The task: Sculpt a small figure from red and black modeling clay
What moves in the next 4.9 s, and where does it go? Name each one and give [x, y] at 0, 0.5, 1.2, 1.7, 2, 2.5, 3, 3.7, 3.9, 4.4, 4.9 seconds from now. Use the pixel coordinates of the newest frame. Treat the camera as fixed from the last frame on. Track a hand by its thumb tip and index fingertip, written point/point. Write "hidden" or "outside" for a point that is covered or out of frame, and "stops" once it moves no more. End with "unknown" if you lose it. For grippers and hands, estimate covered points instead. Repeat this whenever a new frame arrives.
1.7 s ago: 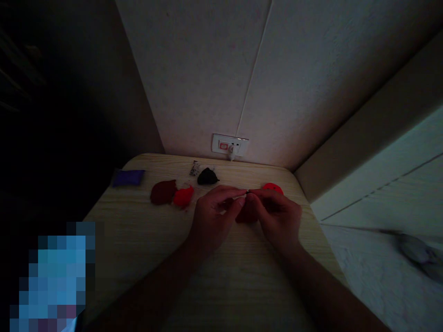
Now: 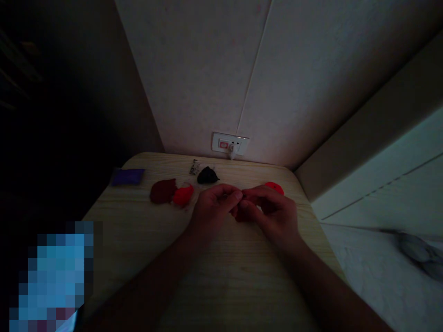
right hand: [242, 203]/[242, 195] [244, 200]/[245, 194] [249, 196]/[246, 194] [247, 199]/[245, 196] [248, 200]/[246, 199] [245, 203]/[244, 200] stops

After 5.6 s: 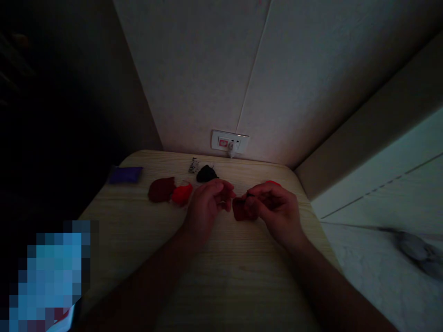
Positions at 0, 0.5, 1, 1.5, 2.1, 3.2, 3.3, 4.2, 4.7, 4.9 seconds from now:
left hand: [225, 184]/[231, 188] [226, 185]/[232, 190] [226, 185]/[232, 190] [227, 184]/[233, 191] [227, 186]/[233, 191] [239, 192]/[238, 195] stops
right hand: [245, 199]/[250, 195] [247, 196]/[249, 195] [251, 191]/[252, 194] [248, 191]/[251, 193] [242, 195]/[244, 190] [240, 199]/[243, 195] stops

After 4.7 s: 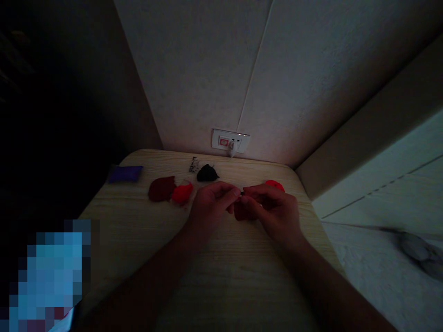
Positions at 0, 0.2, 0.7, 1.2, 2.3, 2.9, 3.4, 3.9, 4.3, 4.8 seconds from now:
right hand: [241, 199]/[243, 192] [244, 199]/[242, 195] [245, 199]/[242, 198] [243, 200]/[242, 193] [245, 197]/[244, 193] [246, 197]/[245, 194] [245, 197]/[244, 193] [245, 198]/[244, 195] [244, 196]/[245, 194] [248, 191]/[247, 190]

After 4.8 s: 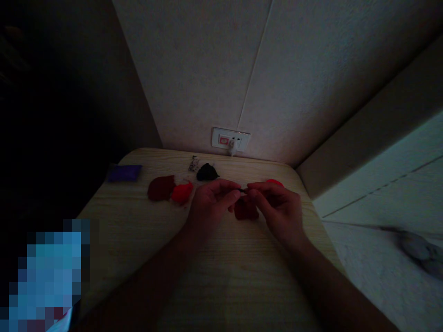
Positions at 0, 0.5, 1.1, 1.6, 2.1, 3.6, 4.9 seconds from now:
small black clay strip: [244, 191] [244, 191] [248, 195] [249, 195] [247, 197] [250, 197] [246, 197]
left hand: [242, 192]/[240, 190] [243, 194]/[242, 187] [251, 196]/[245, 194] [250, 196]/[244, 193] [249, 195]/[244, 192] [254, 200]/[247, 194] [246, 219]/[243, 192]
right hand: [248, 190]/[248, 189] [247, 192]/[248, 192] [252, 194]/[250, 196] [252, 195]/[250, 197] [250, 196]/[248, 199] [254, 198]/[250, 201] [252, 200]/[251, 201]

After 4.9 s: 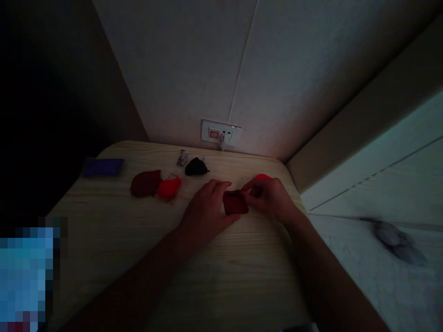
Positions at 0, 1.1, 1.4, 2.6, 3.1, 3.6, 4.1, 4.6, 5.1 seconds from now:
right hand: [242, 195]/[241, 197] [245, 197]/[240, 195] [245, 198]/[242, 196] [245, 198]/[240, 195] [244, 197]/[241, 196] [244, 197]/[241, 196] [245, 197]/[241, 196] [247, 193]/[245, 190] [252, 174]/[252, 185]

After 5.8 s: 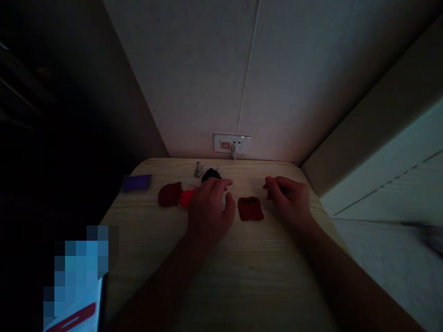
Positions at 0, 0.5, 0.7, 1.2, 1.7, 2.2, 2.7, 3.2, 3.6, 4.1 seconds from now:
bright red clay lump: [186, 197] [186, 197] [191, 192] [241, 194] [234, 211] [232, 213] [233, 203] [229, 206] [194, 190] [179, 183]
left hand: [227, 193]/[233, 184] [195, 193]/[191, 195] [193, 194]/[193, 190] [243, 194]/[243, 186] [237, 195]/[231, 206] [239, 197]/[231, 207] [241, 202]/[242, 198] [239, 208]/[239, 211] [195, 179]/[195, 180] [190, 174]/[190, 174]
right hand: [266, 178]/[264, 191] [261, 182]/[259, 196] [259, 184]/[257, 196] [247, 201]/[240, 187] [242, 213]/[233, 207] [239, 213]/[234, 209] [244, 204]/[244, 207] [242, 210]/[241, 211] [280, 170]/[277, 166] [257, 183]/[257, 179]

